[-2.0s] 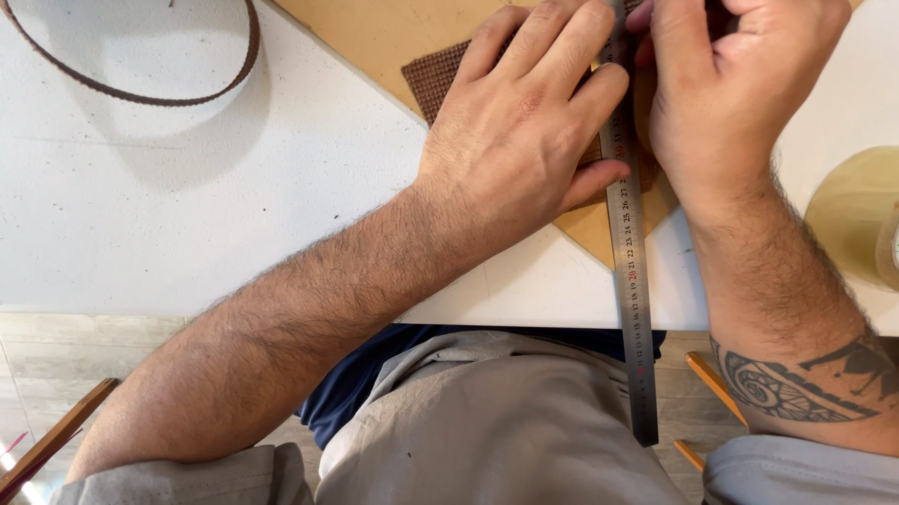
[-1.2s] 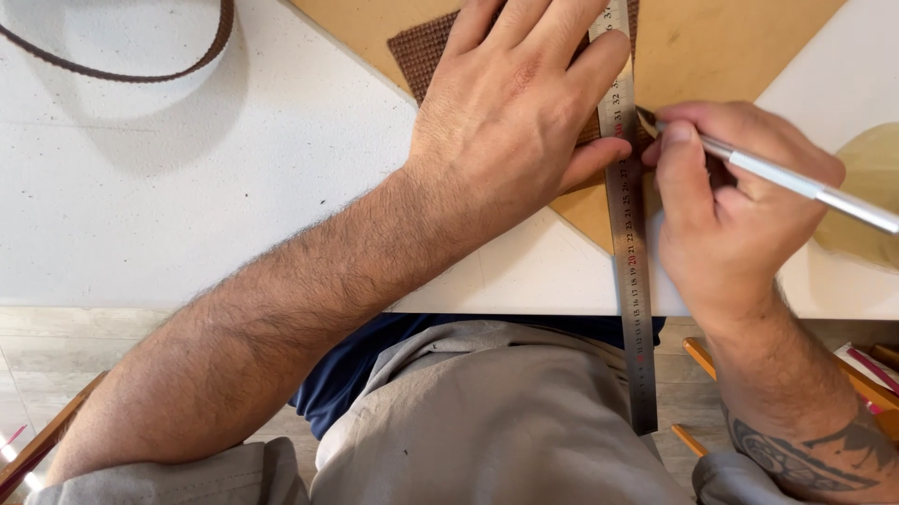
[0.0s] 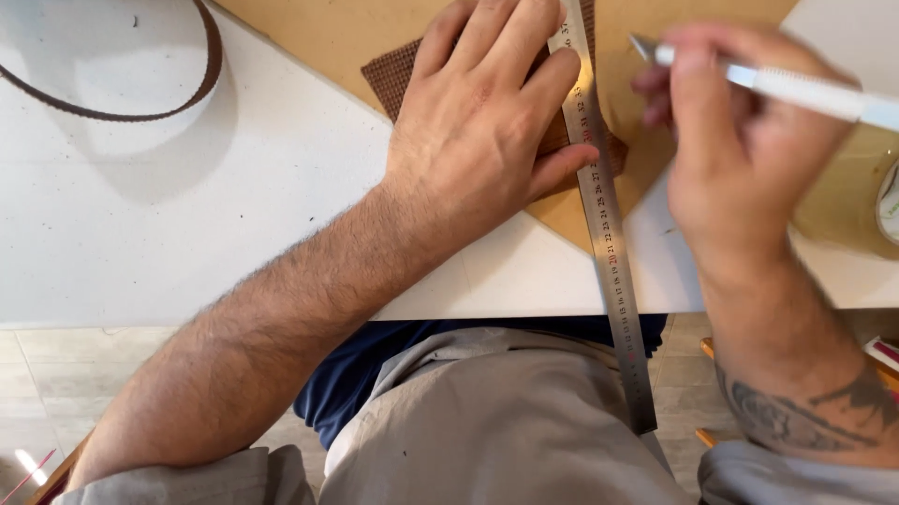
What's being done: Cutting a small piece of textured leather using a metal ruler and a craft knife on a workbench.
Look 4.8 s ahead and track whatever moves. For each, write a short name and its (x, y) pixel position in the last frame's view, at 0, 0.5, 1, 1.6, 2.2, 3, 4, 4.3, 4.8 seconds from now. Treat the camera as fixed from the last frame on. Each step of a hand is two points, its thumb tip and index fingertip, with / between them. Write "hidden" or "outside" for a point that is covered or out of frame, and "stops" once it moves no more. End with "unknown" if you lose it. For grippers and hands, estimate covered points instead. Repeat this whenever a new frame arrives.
silver craft knife: (787, 86) hidden hidden (737, 123) (719, 257) (684, 170) (689, 181) (692, 181) (702, 179)
small brown leather offcut: hidden hidden hidden hidden (613, 156) (616, 136) (620, 137) (621, 138) (627, 141)
left hand: (589, 166)/(545, 88) (584, 164)/(547, 86) (582, 164)/(545, 89) (584, 159)/(545, 84) (584, 163)/(543, 91) (589, 168)/(548, 89) (603, 135)/(588, 68) (595, 133)/(561, 89) (590, 138)/(560, 88)

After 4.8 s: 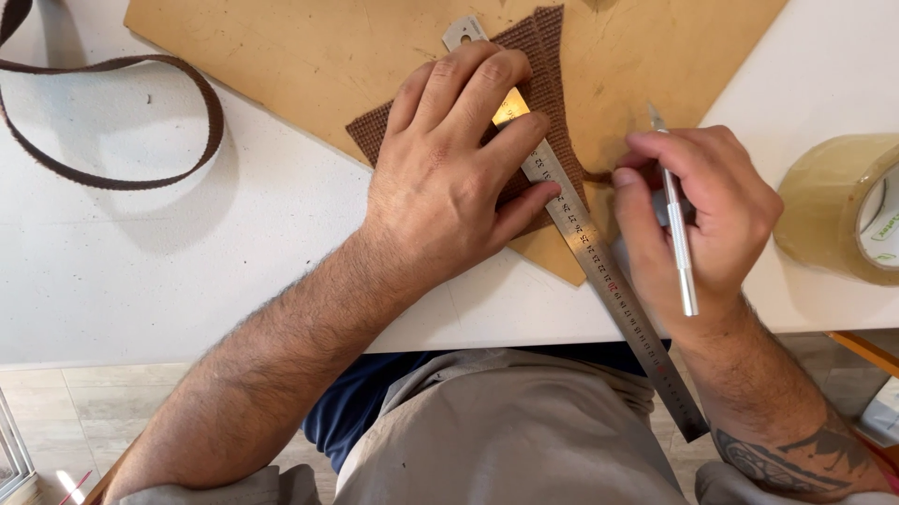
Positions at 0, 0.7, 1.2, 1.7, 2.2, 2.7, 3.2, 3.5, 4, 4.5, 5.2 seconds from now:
metal ruler: (586, 245) (573, 241) stops
silver craft knife: (673, 213) (653, 72) (638, 83) (640, 89) (653, 122) (666, 171) (671, 203) (708, 187) (662, 9) (662, 21) (680, 117)
left hand: (560, 179)/(526, 138) (555, 192)/(525, 91) (553, 195)/(525, 77) (553, 196)/(523, 90) (551, 194)/(520, 99) (550, 191)/(519, 97) (550, 194)/(519, 94) stops
right hand: (633, 163)/(628, 142) (585, 27)/(572, 19) (573, 43)/(562, 36) (574, 46)/(560, 40) (586, 81)/(570, 70) (599, 124)/(584, 118) (607, 161)/(593, 156) (629, 131)/(617, 126) outside/(567, 15) outside/(566, 20) (588, 83)/(580, 100)

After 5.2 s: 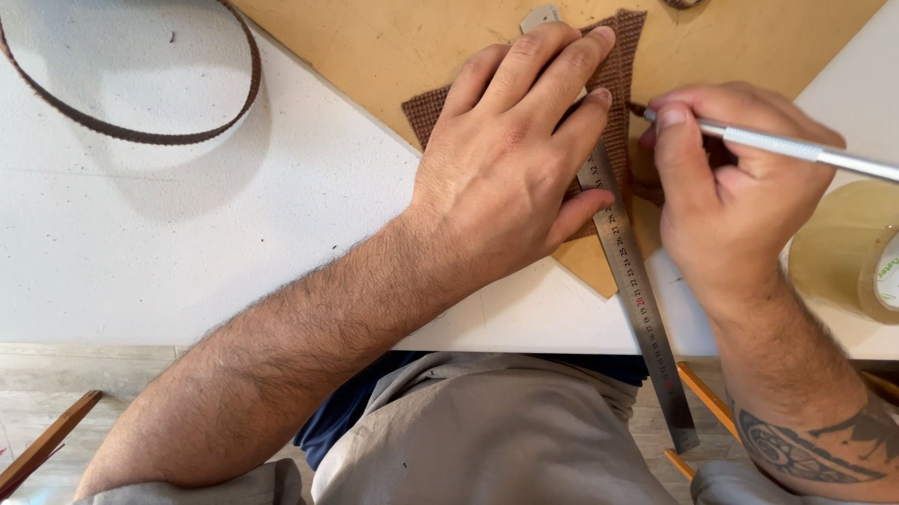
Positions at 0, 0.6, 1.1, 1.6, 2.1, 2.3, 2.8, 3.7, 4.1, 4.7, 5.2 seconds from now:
metal ruler: (622, 248) (629, 254) (629, 251) (628, 254) (630, 257) (632, 256) (629, 253) (635, 257) (628, 255) (628, 287) (647, 292)
silver craft knife: (766, 142) (765, 132) (687, 70) (669, 55) (698, 75) (692, 85) (701, 71) (801, 116) (776, 97) (720, 276) (794, 304)
square piece of textured brown leather: (532, 130) (532, 130) (538, 129) (540, 129) (542, 129) (542, 131) (538, 130) (541, 132) (541, 132) (537, 143) (538, 157)
small brown leather offcut: (648, 192) (648, 192) (648, 192) (648, 192) (648, 192) (648, 192) (648, 192) (648, 192) (648, 192) (644, 213) (652, 199)
left hand: (600, 206)/(596, 97) (605, 203)/(595, 113) (605, 208)/(591, 123) (601, 209)/(592, 120) (604, 209)/(591, 130) (607, 210)/(593, 116) (602, 214)/(607, 104) (615, 208)/(610, 97) (603, 216)/(604, 94) (591, 221)/(616, 190) (602, 185)/(606, 185)
right hand: (675, 93)/(655, 109) (736, 71)/(703, 60) (648, 36)/(697, 24) (664, 5)/(675, 17) (636, 54)/(711, 39) (642, 43)/(705, 31) (657, 29)/(703, 51) (710, 35)/(696, 45) (709, 35)/(701, 25) (644, 217)/(662, 213) (771, 243)/(720, 203)

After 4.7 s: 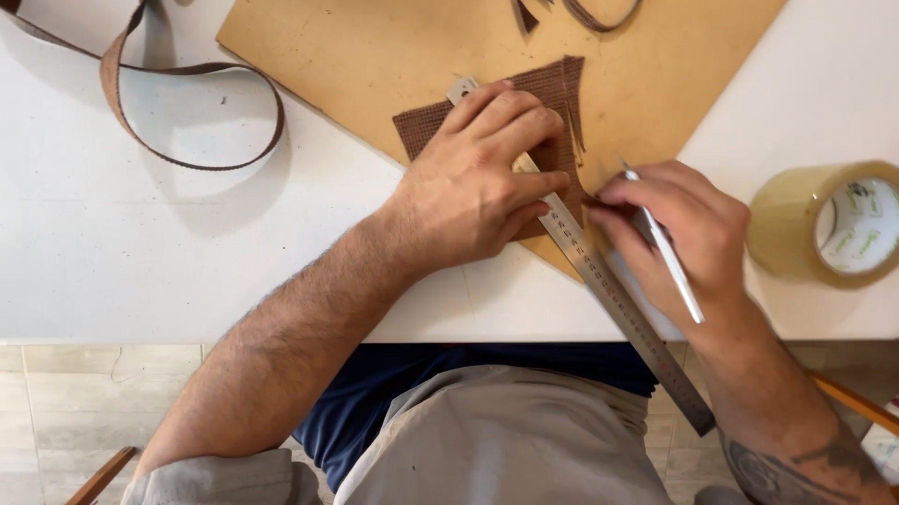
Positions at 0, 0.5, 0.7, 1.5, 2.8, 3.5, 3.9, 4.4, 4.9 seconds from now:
metal ruler: (584, 260) (598, 260) (598, 248) (585, 233) stops
silver craft knife: (662, 244) (714, 252) (688, 250) (649, 241) (650, 240) (656, 267) (659, 249) (649, 242) (649, 244)
left hand: (549, 210)/(560, 179) (549, 177)/(552, 177) (553, 182)/(559, 194) (558, 177)/(562, 180) (562, 176)/(553, 185) (559, 191)/(559, 189) stops
right hand: (594, 204)/(605, 197) (680, 202)/(647, 182) (646, 207)/(636, 200) (615, 201)/(606, 196) (614, 198)/(610, 191) (619, 225)/(615, 219) (621, 208)/(616, 204) (614, 201)/(608, 195) (616, 206)/(610, 199)

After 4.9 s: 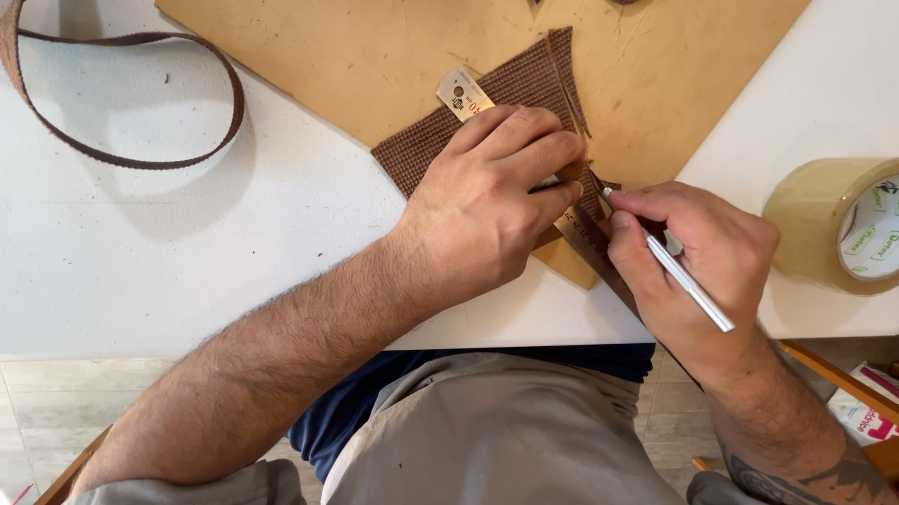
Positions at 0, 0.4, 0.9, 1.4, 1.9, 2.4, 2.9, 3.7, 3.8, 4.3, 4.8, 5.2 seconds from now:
metal ruler: (594, 248) (596, 248) (594, 250) (593, 249) (596, 250) (601, 257) (608, 263) (609, 285) (610, 279) (598, 273) (601, 277) (585, 272)
silver craft knife: (662, 254) (673, 253) (661, 255) (655, 255) (655, 235) (650, 207) (719, 144) (689, 122) (646, 100) (613, 22) (760, 138) (681, 350)
small brown leather offcut: (608, 185) (608, 185) (608, 185) (608, 185) (611, 189) (608, 162) (684, 95) (679, 109) stops
left hand: (567, 197)/(563, 193) (567, 195)/(567, 192) (569, 188)/(558, 194) (567, 195)/(562, 192) (568, 200)/(567, 192) (573, 192)/(571, 193) (575, 205)/(569, 195) (557, 218)/(527, 187) (564, 226)/(526, 165) (546, 227)/(537, 145) (563, 229)/(531, 153) (543, 229)/(527, 156)
right hand: (626, 209)/(621, 202) (637, 206)/(629, 199) (629, 205)/(622, 198) (624, 209)/(619, 201) (616, 205)/(632, 183) (620, 142)/(626, 153) (699, 87)/(706, 77) (644, 94)/(663, 78) (599, 99)/(620, 68) (610, 25)/(588, 29) (710, 112)/(685, 79) (627, 331)/(667, 327)

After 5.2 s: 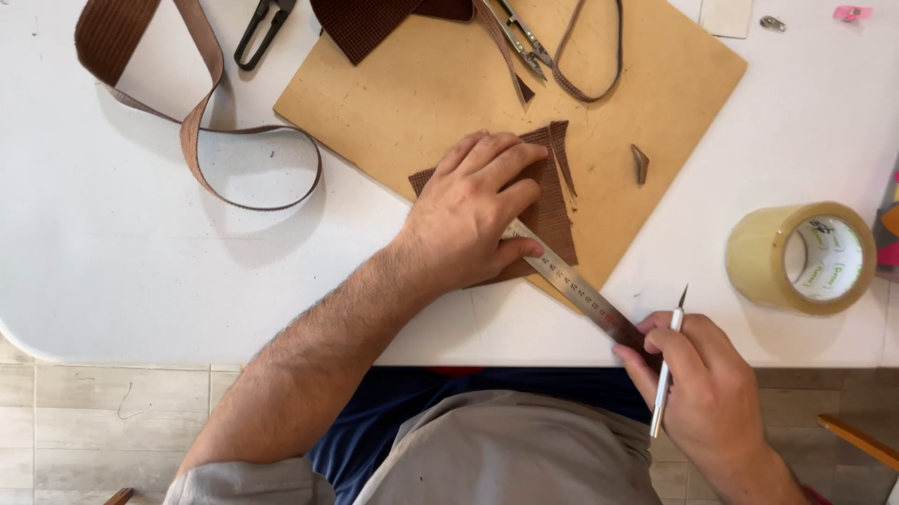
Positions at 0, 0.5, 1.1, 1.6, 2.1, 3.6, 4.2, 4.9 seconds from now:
metal ruler: (579, 292) (696, 215) (808, 202) (797, 192) stops
silver craft knife: (667, 359) (815, 363) (880, 356) (685, 349) (594, 247) (574, 249) (585, 257) (586, 259)
square piece of textured brown leather: (500, 198) (508, 221) (528, 194) (519, 146) (512, 136) stops
left hand: (542, 255)/(525, 198) (534, 283)/(502, 260) (483, 217)/(483, 218) (493, 198)/(493, 180) (498, 240)/(495, 193) (497, 246)/(500, 196) stops
right hand: (621, 346)/(653, 339) (764, 326)/(798, 338) (850, 303)/(875, 305) (637, 313)/(613, 285) (528, 228)/(527, 230) (518, 224)/(514, 229) (525, 227)/(523, 237) (527, 232)/(529, 241)

